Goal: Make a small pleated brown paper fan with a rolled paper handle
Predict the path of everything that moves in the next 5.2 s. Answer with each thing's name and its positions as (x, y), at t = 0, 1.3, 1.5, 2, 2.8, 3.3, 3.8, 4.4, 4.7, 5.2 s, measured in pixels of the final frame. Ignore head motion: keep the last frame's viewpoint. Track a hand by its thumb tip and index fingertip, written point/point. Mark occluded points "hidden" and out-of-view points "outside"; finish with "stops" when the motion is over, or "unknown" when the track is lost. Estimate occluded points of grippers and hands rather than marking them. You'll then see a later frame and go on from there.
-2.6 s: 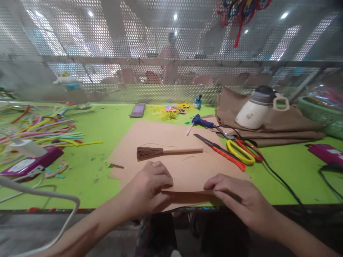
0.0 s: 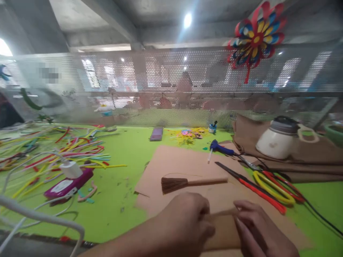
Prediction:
small brown paper piece: (221, 231) (218, 202) (215, 203) (216, 202) (217, 212) (220, 217) (217, 214) (214, 212) stops
left hand: (209, 231)/(202, 225) (208, 203)/(204, 198) (207, 199)/(200, 203) (207, 197)/(199, 201) (212, 202)/(199, 208) (219, 214)/(214, 220) (227, 252)/(222, 243) (227, 251)/(224, 227) outside/(225, 233) outside/(224, 236)

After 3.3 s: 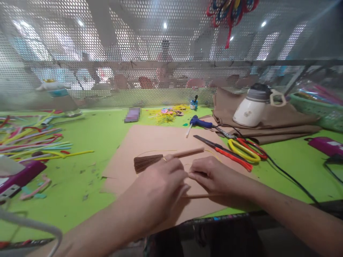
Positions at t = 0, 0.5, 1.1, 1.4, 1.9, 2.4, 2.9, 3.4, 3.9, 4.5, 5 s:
left hand: (189, 185)/(185, 192) (196, 217)/(193, 210) (197, 216)/(196, 195) (202, 226)/(197, 200) (207, 238)/(196, 203) (213, 247)/(196, 200) (208, 242)/(198, 203) (204, 236)/(195, 200) (200, 229)/(192, 200) (195, 233)/(190, 200) (179, 233)/(176, 200)
right hand: (190, 175)/(198, 184) (190, 175)/(196, 183) (188, 173)/(199, 183) (187, 172)/(198, 182) (188, 174)/(197, 181) (188, 173)/(197, 182) (209, 216)/(193, 204) (212, 219)/(195, 200) (215, 213)/(196, 199) (228, 208)/(209, 194) (228, 207)/(212, 194)

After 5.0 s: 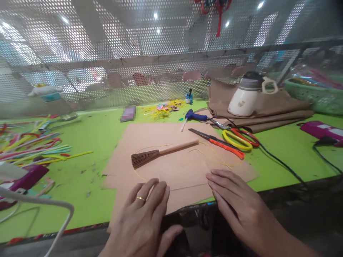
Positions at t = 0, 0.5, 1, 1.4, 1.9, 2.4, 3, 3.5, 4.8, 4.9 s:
small brown paper piece: (185, 176) (185, 174) (190, 174) (190, 174) (193, 175) (193, 175) (192, 175) (191, 177) (200, 180) (201, 181)
orange utility knife: (218, 143) (218, 143) (218, 143) (218, 143) (212, 139) (214, 135) (258, 158) (255, 168) (238, 185) (239, 185)
left hand: (175, 219)/(172, 191) (166, 218)/(166, 191) (193, 185)/(182, 176) (193, 189)/(183, 171) (188, 170)/(183, 177) (187, 170)/(181, 175) (187, 171)/(176, 174) (187, 172)/(177, 174) (201, 176)/(204, 178) (200, 177)/(204, 178)
right hand: (219, 193)/(204, 183) (221, 190)/(209, 184) (220, 192)/(207, 186) (220, 191)/(206, 184) (216, 136)/(216, 137) (212, 135)/(213, 139) (264, 163)/(256, 153) (260, 172)/(252, 162) (247, 190)/(232, 182) (246, 189)/(231, 182)

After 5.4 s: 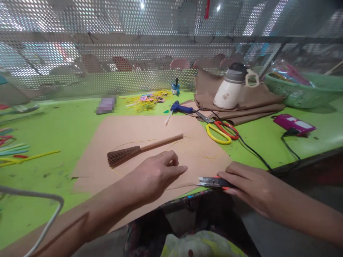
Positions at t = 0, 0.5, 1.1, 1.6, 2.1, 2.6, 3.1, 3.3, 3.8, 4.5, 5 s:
small brown paper piece: (182, 178) (182, 180) (177, 178) (171, 181) (172, 180) (174, 183) (176, 187) (177, 187) (177, 186) (175, 188) (173, 183)
orange utility knife: (220, 183) (223, 188) (222, 188) (206, 188) (201, 192) (210, 189) (209, 198) (206, 198) (199, 204) (182, 226) (213, 125)
left hand: (179, 174)/(187, 170) (181, 175)/(187, 172) (169, 174)/(175, 180) (166, 176)/(170, 183) (162, 177)/(173, 181) (168, 176)/(175, 178) (167, 181)/(173, 188) (167, 183)/(173, 187) (168, 183)/(173, 188) (168, 183)/(172, 189) (165, 199)/(165, 195)
right hand: (227, 188)/(216, 183) (229, 194)/(217, 188) (231, 195)/(219, 185) (210, 193)/(201, 184) (205, 197)/(197, 189) (215, 195)/(205, 188) (217, 203)/(208, 196) (211, 203)/(206, 201) (208, 211)/(200, 209) (192, 233)/(193, 240) (213, 131)/(212, 127)

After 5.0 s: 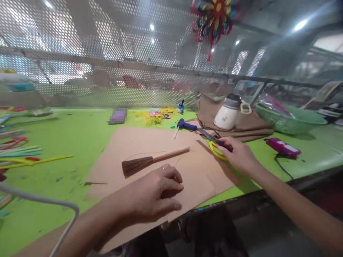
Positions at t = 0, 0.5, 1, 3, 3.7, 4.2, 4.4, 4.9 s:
small brown paper piece: (188, 193) (187, 192) (181, 200) (166, 161) (181, 181) (163, 180) (162, 174) (172, 169)
brown paper strip: hidden hidden hidden (182, 139) (189, 137) (190, 166) (191, 161) (192, 159)
orange utility knife: (219, 142) (213, 148) stops
left hand: (181, 208)/(180, 204) (177, 220)/(182, 202) (176, 168)/(178, 166) (165, 150)/(176, 155) (181, 169)/(184, 169) (173, 163)/(172, 160) (174, 162)/(170, 157) (172, 158)/(173, 154)
right hand: (219, 148)/(217, 144) (201, 176)/(195, 171) (207, 202)/(193, 198) (187, 134)/(182, 135) (185, 144)/(182, 139) (185, 149)/(189, 151) (187, 147)/(189, 149) (190, 145)/(187, 149)

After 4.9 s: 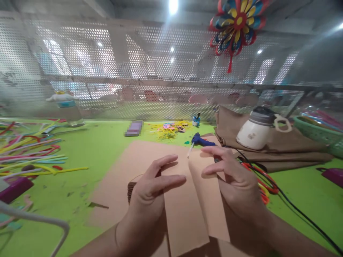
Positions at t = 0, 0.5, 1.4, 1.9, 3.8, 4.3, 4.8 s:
small brown paper piece: (183, 207) (190, 212) (191, 204) (179, 194) (183, 222) (190, 229) (225, 249)
brown paper strip: (211, 194) (211, 191) (208, 187) (197, 174) (211, 141) stops
pleated brown paper fan with rolled handle: (131, 191) (131, 191) (131, 191) (131, 191) (131, 191) (131, 191) (171, 185)
left hand: (184, 189)/(186, 185) (179, 183)/(171, 191) (171, 184)/(171, 194) (164, 174)/(164, 181) (173, 197)/(181, 204) (180, 197)/(186, 211) (173, 183)/(173, 184)
right hand: (208, 171)/(205, 178) (208, 173)/(203, 181) (201, 182)/(190, 175) (206, 162)/(198, 156) (216, 138)/(217, 135) (188, 203)/(202, 214) (213, 218)/(237, 234)

